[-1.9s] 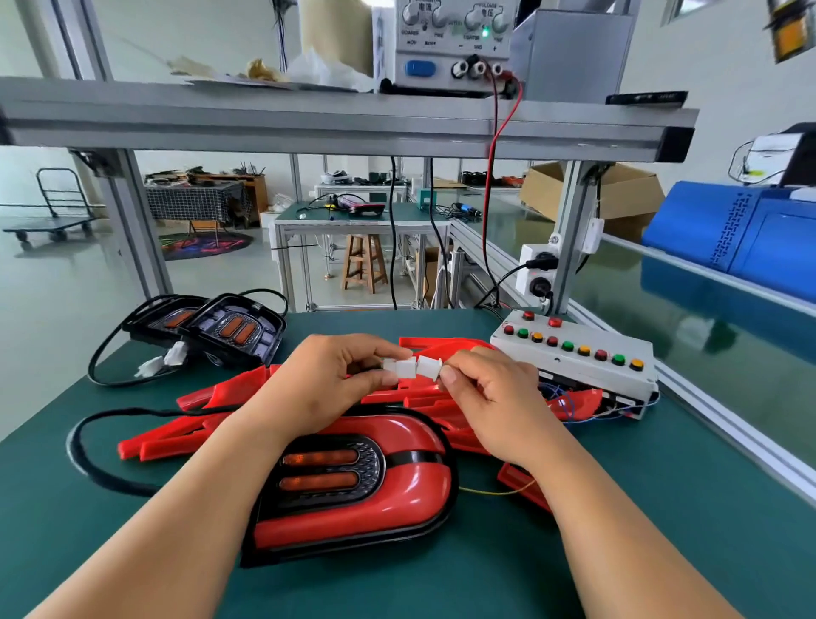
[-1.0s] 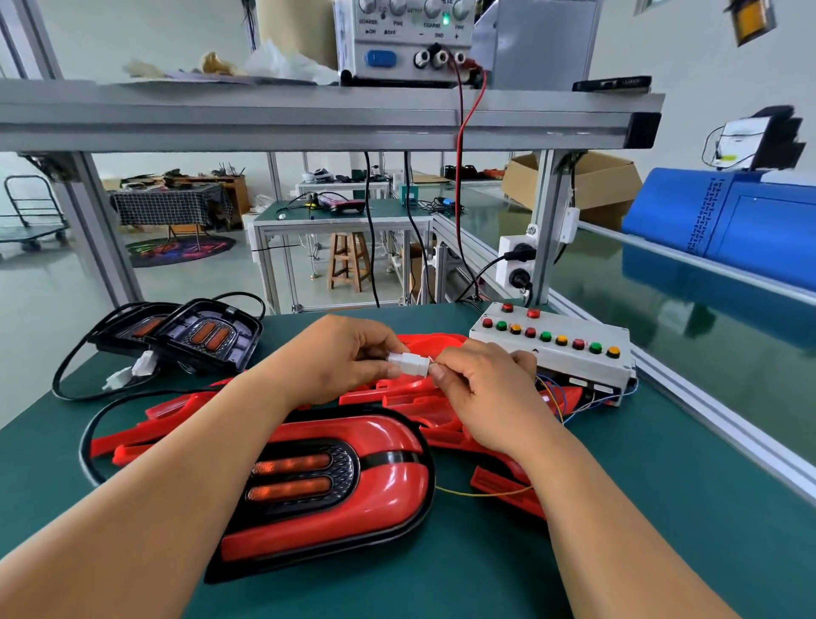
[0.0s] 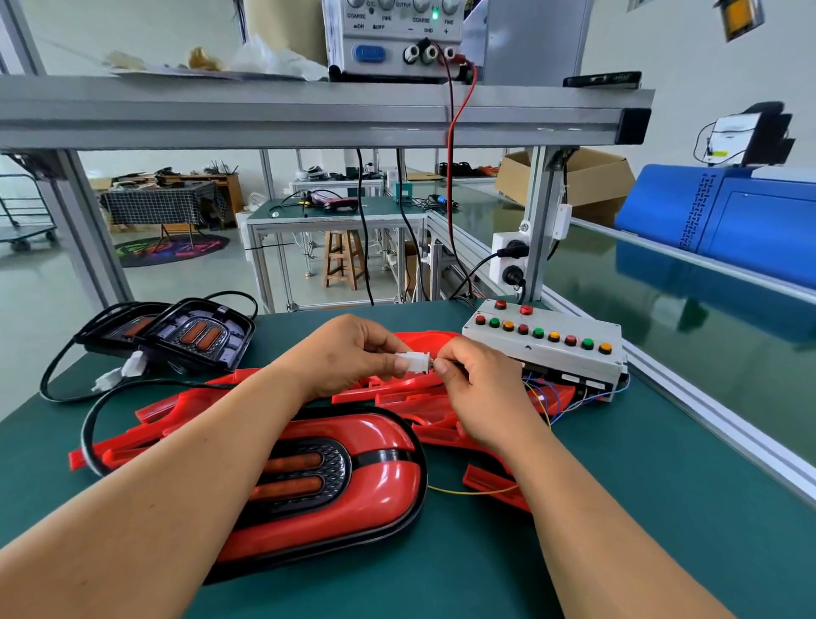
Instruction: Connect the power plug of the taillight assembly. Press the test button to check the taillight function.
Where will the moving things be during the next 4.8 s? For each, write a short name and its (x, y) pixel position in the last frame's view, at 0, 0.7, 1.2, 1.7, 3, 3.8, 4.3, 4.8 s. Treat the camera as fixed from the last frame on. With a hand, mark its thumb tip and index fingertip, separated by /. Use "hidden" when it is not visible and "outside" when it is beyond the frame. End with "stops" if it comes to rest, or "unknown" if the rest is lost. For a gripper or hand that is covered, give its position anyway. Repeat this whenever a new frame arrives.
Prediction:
red taillight assembly with black cable: (319, 488) (315, 481) (342, 446) (347, 437) stops
white test connector with colored wires: (422, 362) (430, 366) (427, 381) (400, 374) stops
left hand: (407, 367)/(414, 362) (254, 595)/(300, 393) (301, 528)/(301, 361) (322, 514)/(285, 358) stops
right hand: (436, 357)/(434, 366) (452, 354)/(449, 371) (449, 368)/(443, 378) (437, 360)/(464, 344) (434, 354)/(473, 323) (433, 352)/(461, 333) (445, 351)/(478, 352) (495, 352)/(542, 334)

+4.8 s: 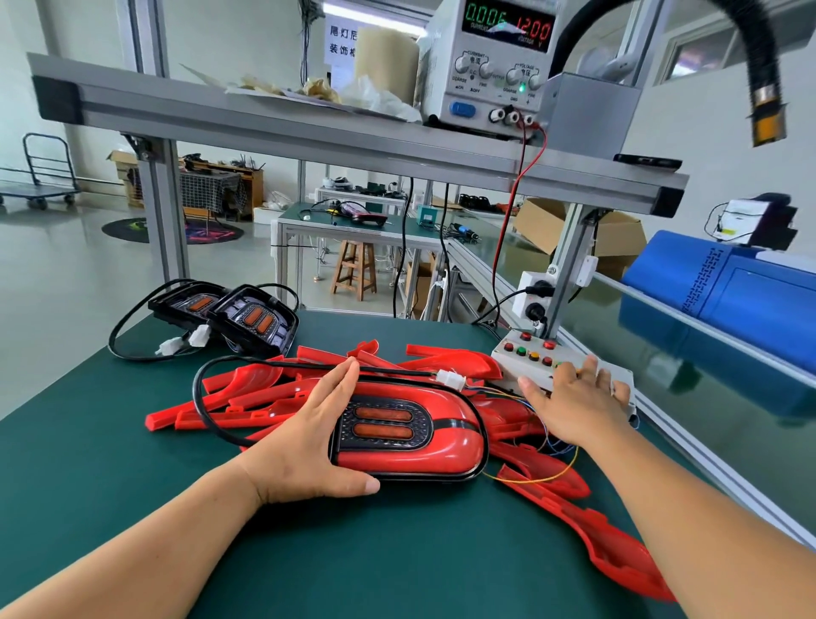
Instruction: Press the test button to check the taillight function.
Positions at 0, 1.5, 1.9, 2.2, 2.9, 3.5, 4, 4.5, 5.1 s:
right hand: (524, 377)/(563, 368) (509, 380)/(536, 365) (500, 391)/(524, 360) (491, 393)/(522, 364) (489, 395)/(522, 368) (473, 373)/(504, 349) (474, 373)/(503, 353) (474, 377)/(502, 351) (470, 387)/(492, 364)

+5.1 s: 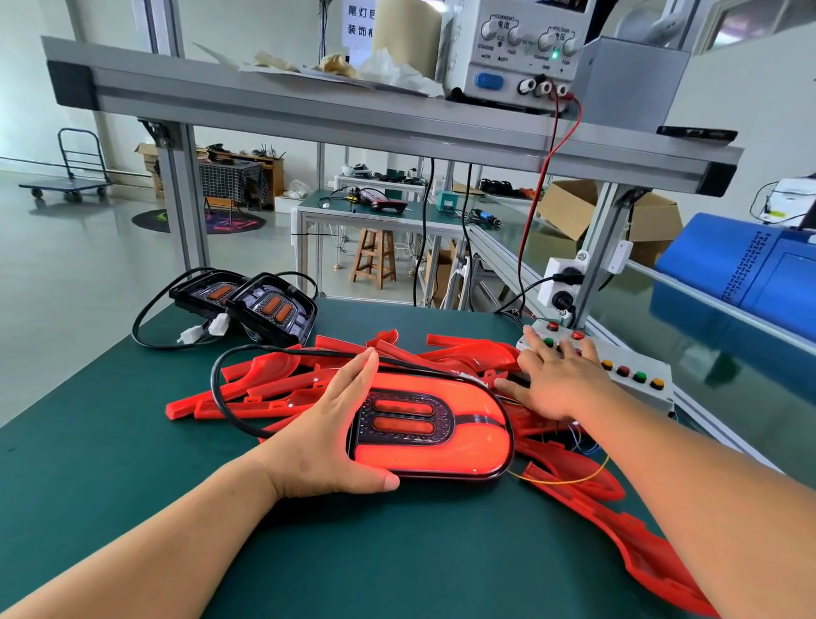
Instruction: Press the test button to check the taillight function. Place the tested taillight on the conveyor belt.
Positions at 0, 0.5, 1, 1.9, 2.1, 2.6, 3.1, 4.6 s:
white test connector with colored wires: (477, 380) (477, 380) (477, 380) (483, 358) (484, 359) (482, 356) (491, 363) hidden
left hand: (401, 485)/(375, 344) (400, 484)/(374, 344) (401, 489)/(374, 344) (479, 360)/(488, 329) (484, 363)/(486, 357) (489, 363)/(481, 356) (481, 363)/(472, 342) (291, 307)/(321, 306)
right hand: (493, 380)/(517, 356) (492, 378)/(514, 358) (492, 371)/(521, 383) (494, 361)/(489, 366) (492, 362)/(486, 367) (484, 361)/(475, 364) (504, 361)/(497, 366) (435, 393)/(443, 365)

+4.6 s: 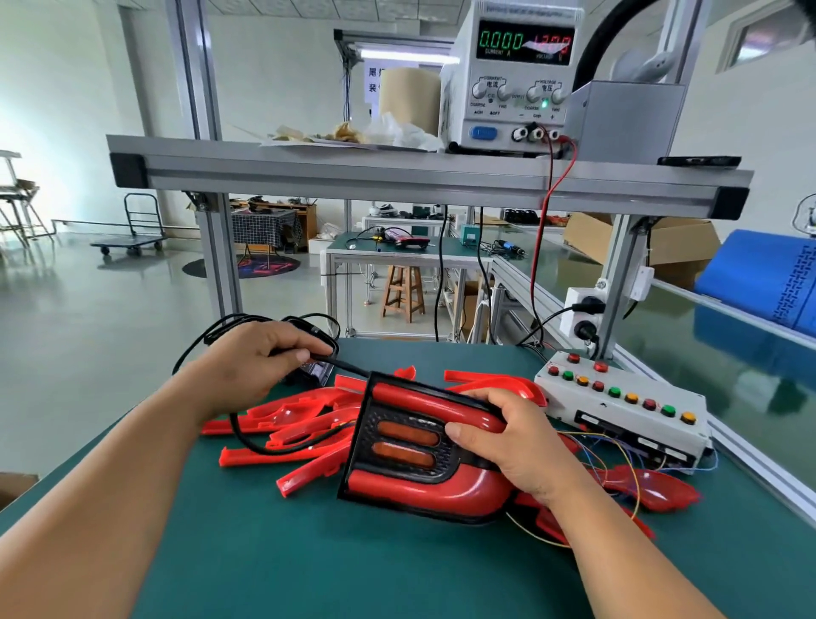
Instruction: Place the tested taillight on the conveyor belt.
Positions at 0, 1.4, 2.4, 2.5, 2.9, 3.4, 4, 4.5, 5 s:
red taillight assembly with black cable: (427, 447) (624, 343) outside outside outside outside outside hidden hidden
left hand: (306, 351)/(333, 349) (551, 345)/(573, 351) outside outside (806, 330)/(810, 311) (791, 329)/(806, 312) outside unknown
right hand: (444, 431)/(452, 402) (656, 370)/(631, 355) outside outside outside outside outside unknown

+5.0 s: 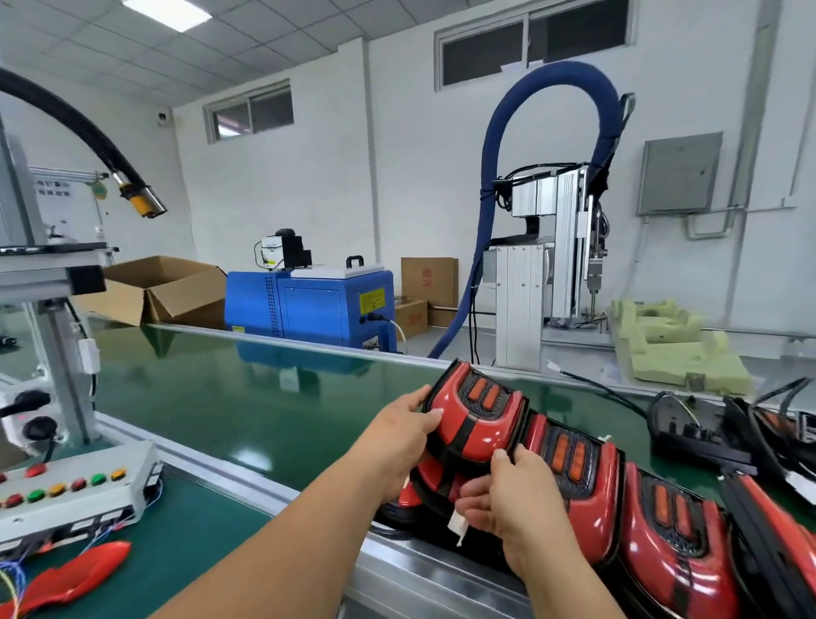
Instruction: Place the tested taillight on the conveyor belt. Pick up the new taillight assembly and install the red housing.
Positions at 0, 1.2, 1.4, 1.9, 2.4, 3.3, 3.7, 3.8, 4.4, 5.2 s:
red taillight assembly with black cable: (474, 415) (476, 420) (478, 420) (474, 421) (441, 424) hidden hidden hidden hidden hidden
left hand: (439, 413)/(434, 386) (463, 459)/(419, 398) (467, 453)/(425, 393) (472, 463)/(406, 390) (267, 482)/(229, 422) outside unknown
right hand: (497, 455)/(501, 443) (476, 491)/(511, 460) (466, 484)/(509, 456) (462, 496)/(518, 453) (251, 515)/(264, 481) outside outside outside outside outside

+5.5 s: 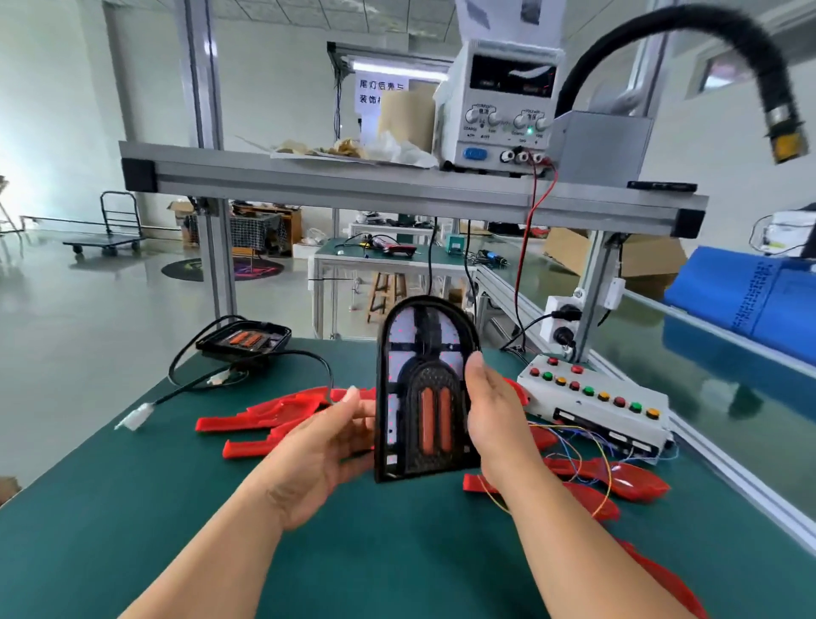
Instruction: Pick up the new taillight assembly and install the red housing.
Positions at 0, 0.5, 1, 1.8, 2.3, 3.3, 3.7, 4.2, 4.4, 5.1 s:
black taillight assembly with exposed LED board: (428, 389) (418, 392) (362, 400) (363, 419) (372, 427) (375, 418) (401, 408) (406, 402) (405, 403) (401, 396)
curved red housing cover: (490, 441) (490, 441) (490, 441) (484, 407) (403, 457) (397, 445) (421, 432) (426, 430) (425, 431) (418, 421)
left hand: (368, 397)/(389, 415) (314, 365)/(343, 376) (309, 366)/(344, 374) (319, 371)/(329, 380) (335, 373)/(348, 385) (330, 370)/(345, 379) (389, 424)/(382, 378) (400, 453)/(350, 353) (394, 443)/(376, 370) (393, 444)/(392, 423)
right hand: (471, 350)/(441, 376) (463, 388)/(428, 380) (385, 424)/(372, 422) (510, 388)/(513, 407) (444, 418)/(446, 447) (441, 392)/(437, 436) (468, 378)/(458, 421) (474, 379)/(455, 419) (470, 382)/(450, 419) (456, 396)/(442, 419)

